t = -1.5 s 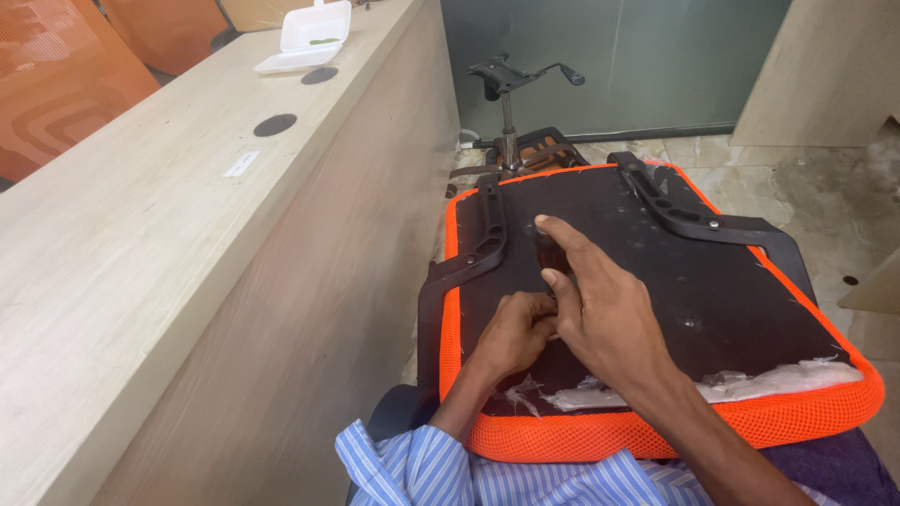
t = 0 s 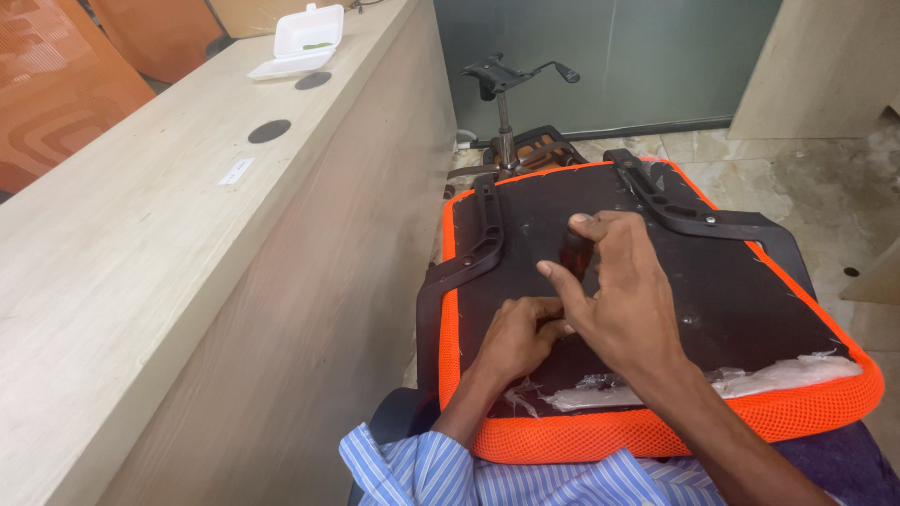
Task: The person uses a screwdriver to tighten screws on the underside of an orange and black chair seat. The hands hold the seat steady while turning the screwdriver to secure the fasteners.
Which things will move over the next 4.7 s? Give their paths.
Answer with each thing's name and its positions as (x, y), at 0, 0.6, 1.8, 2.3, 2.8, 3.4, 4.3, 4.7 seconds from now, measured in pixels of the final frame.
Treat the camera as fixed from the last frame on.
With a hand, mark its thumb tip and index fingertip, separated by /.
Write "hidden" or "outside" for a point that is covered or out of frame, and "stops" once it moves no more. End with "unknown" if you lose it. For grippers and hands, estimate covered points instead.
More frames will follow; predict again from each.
right hand: (549, 274)/(586, 230) (544, 269)/(586, 231) (543, 279)/(577, 217) (539, 277)/(575, 212) (543, 269)/(574, 217) (545, 273)/(584, 212) (545, 276)/(561, 217) (544, 269)/(556, 218)

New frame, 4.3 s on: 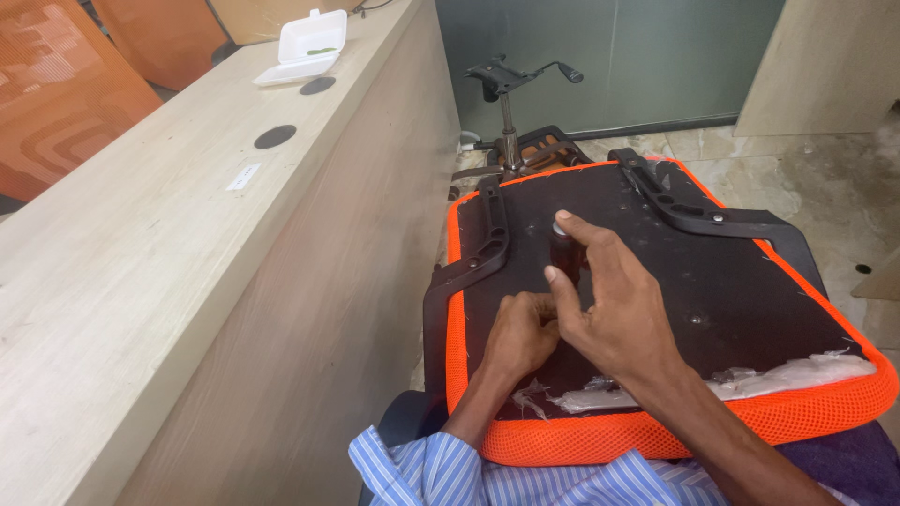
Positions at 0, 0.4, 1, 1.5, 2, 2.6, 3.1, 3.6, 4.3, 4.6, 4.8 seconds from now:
right hand: (550, 279)/(565, 221) (549, 273)/(560, 221) (554, 275)/(563, 211) (548, 275)/(575, 221) (550, 269)/(575, 207) (542, 278)/(573, 211) (540, 281)/(570, 220) (548, 271)/(577, 219) (554, 265)/(571, 213) (545, 269)/(545, 216) (549, 272)/(564, 210)

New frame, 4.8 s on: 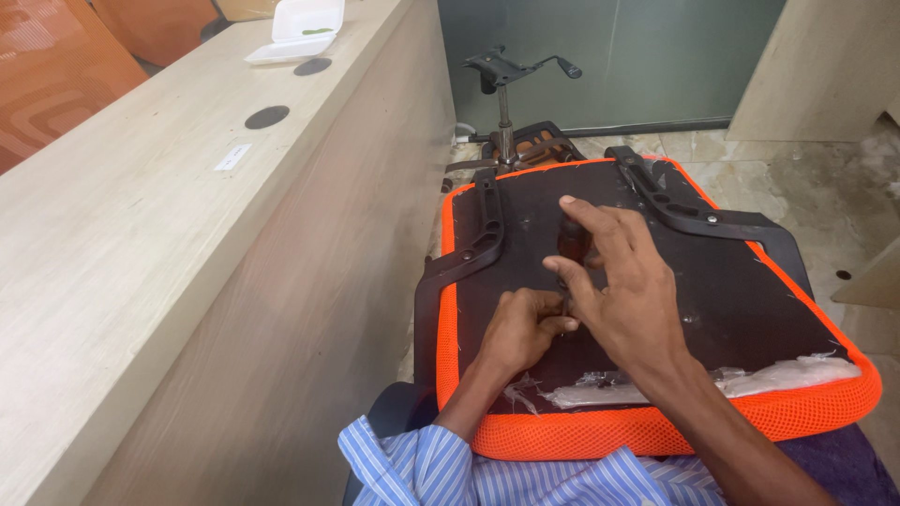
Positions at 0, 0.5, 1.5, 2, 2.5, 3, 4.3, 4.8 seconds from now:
left hand: (575, 322)/(575, 314) (564, 323)/(569, 318) (574, 314)/(582, 306) (576, 310)/(574, 300) (562, 310)/(570, 301) (567, 307)/(575, 296) (568, 310)/(572, 300) (553, 314)/(570, 303)
right hand: (553, 264)/(571, 201) (560, 256)/(586, 205) (564, 250)/(582, 200) (566, 254)/(588, 195) (545, 273)/(598, 197) (569, 252)/(587, 189) (544, 267)/(580, 201) (547, 264)/(566, 208)

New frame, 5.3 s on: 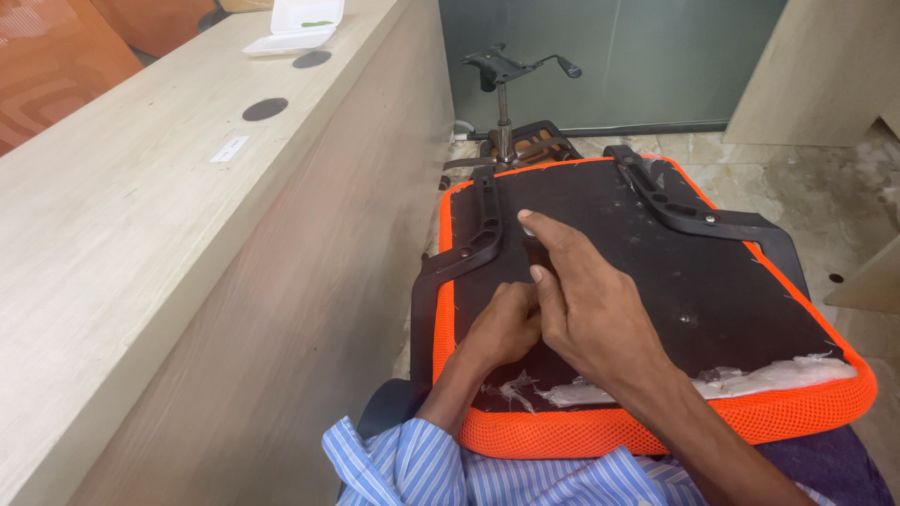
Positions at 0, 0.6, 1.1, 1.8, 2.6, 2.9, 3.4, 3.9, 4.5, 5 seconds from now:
red and black screwdriver: (537, 254) (565, 249) (569, 247) (565, 259) (569, 254) (576, 256) (571, 254) (566, 252) (574, 250) (576, 250)
left hand: (549, 308)/(551, 313) (556, 313)/(559, 300) (572, 317)/(565, 301) (557, 315)/(563, 298) (571, 316)/(560, 304) (572, 313)/(571, 309) (564, 303)/(573, 291) (567, 310)/(564, 302) (569, 309)/(571, 302) (562, 322)/(565, 322)
right hand: (539, 274)/(530, 216) (546, 262)/(568, 204) (552, 260)/(574, 208) (542, 267)/(568, 217) (548, 266)/(560, 210) (542, 268)/(581, 210) (546, 267)/(574, 206) (542, 267)/(568, 208) (543, 261)/(580, 204) (542, 264)/(584, 202)

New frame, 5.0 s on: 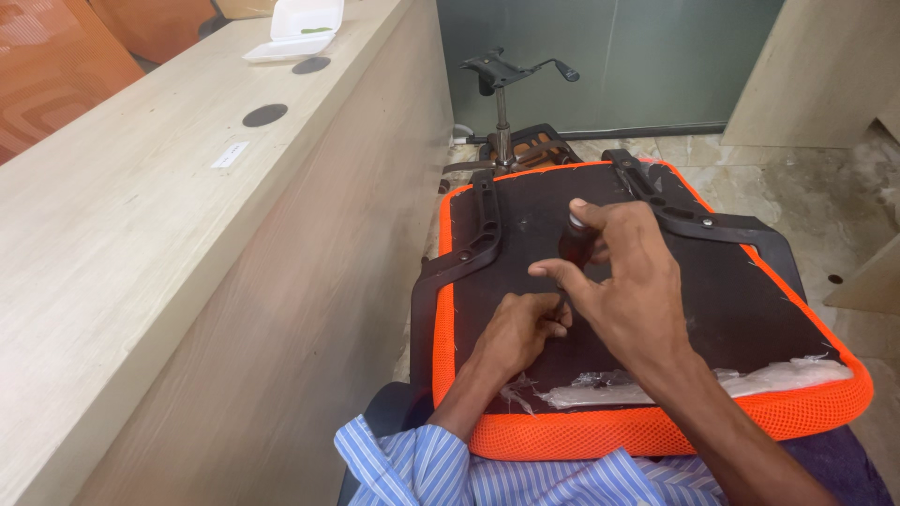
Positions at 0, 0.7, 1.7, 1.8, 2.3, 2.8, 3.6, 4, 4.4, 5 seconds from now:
red and black screwdriver: (574, 253) (569, 247) (611, 248) (610, 250) (601, 266) (602, 268) (603, 268) (604, 268) (608, 265) (730, 257)
left hand: (561, 325)/(564, 324) (578, 344)/(560, 323) (526, 286)/(522, 258) (520, 286)/(513, 258) (490, 288)/(489, 248) (476, 250)/(472, 231) (457, 257)/(444, 206) (468, 248)/(467, 223) (495, 257)/(500, 238) (659, 346)/(652, 299)
right hand: (540, 267)/(581, 206) (556, 259)/(570, 190) (604, 250)/(664, 214) (608, 250)/(669, 216) (597, 266)/(648, 235) (598, 267)/(650, 238) (599, 268)/(650, 237) (600, 268)/(651, 237) (607, 265)/(660, 230) (715, 252)/(800, 218)

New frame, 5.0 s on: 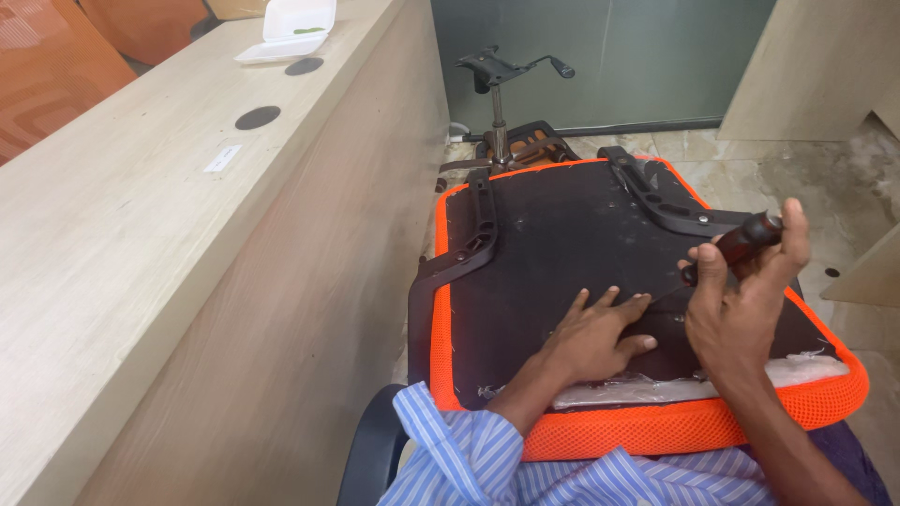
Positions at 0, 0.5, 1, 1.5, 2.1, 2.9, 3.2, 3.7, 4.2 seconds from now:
red and black screwdriver: (720, 254) (806, 257) (800, 261) (762, 270) (759, 267) (719, 232) (723, 234) (725, 234) (758, 233)
left hand: (652, 344)/(645, 297) (699, 334)/(694, 313) (699, 314)/(695, 297) (699, 321)/(695, 306) (694, 319)/(690, 306) (692, 319)/(688, 304) (694, 319)/(690, 304) (694, 321)/(690, 309) (698, 319)/(693, 301)
right hand: (706, 250)/(789, 215) (796, 256)/outside (787, 263)/(893, 234) (739, 270)/(826, 243) (730, 266)/(818, 234) (691, 240)/(755, 180) (697, 242)/(764, 187) (705, 241)/(763, 185) (713, 186)/(747, 217)

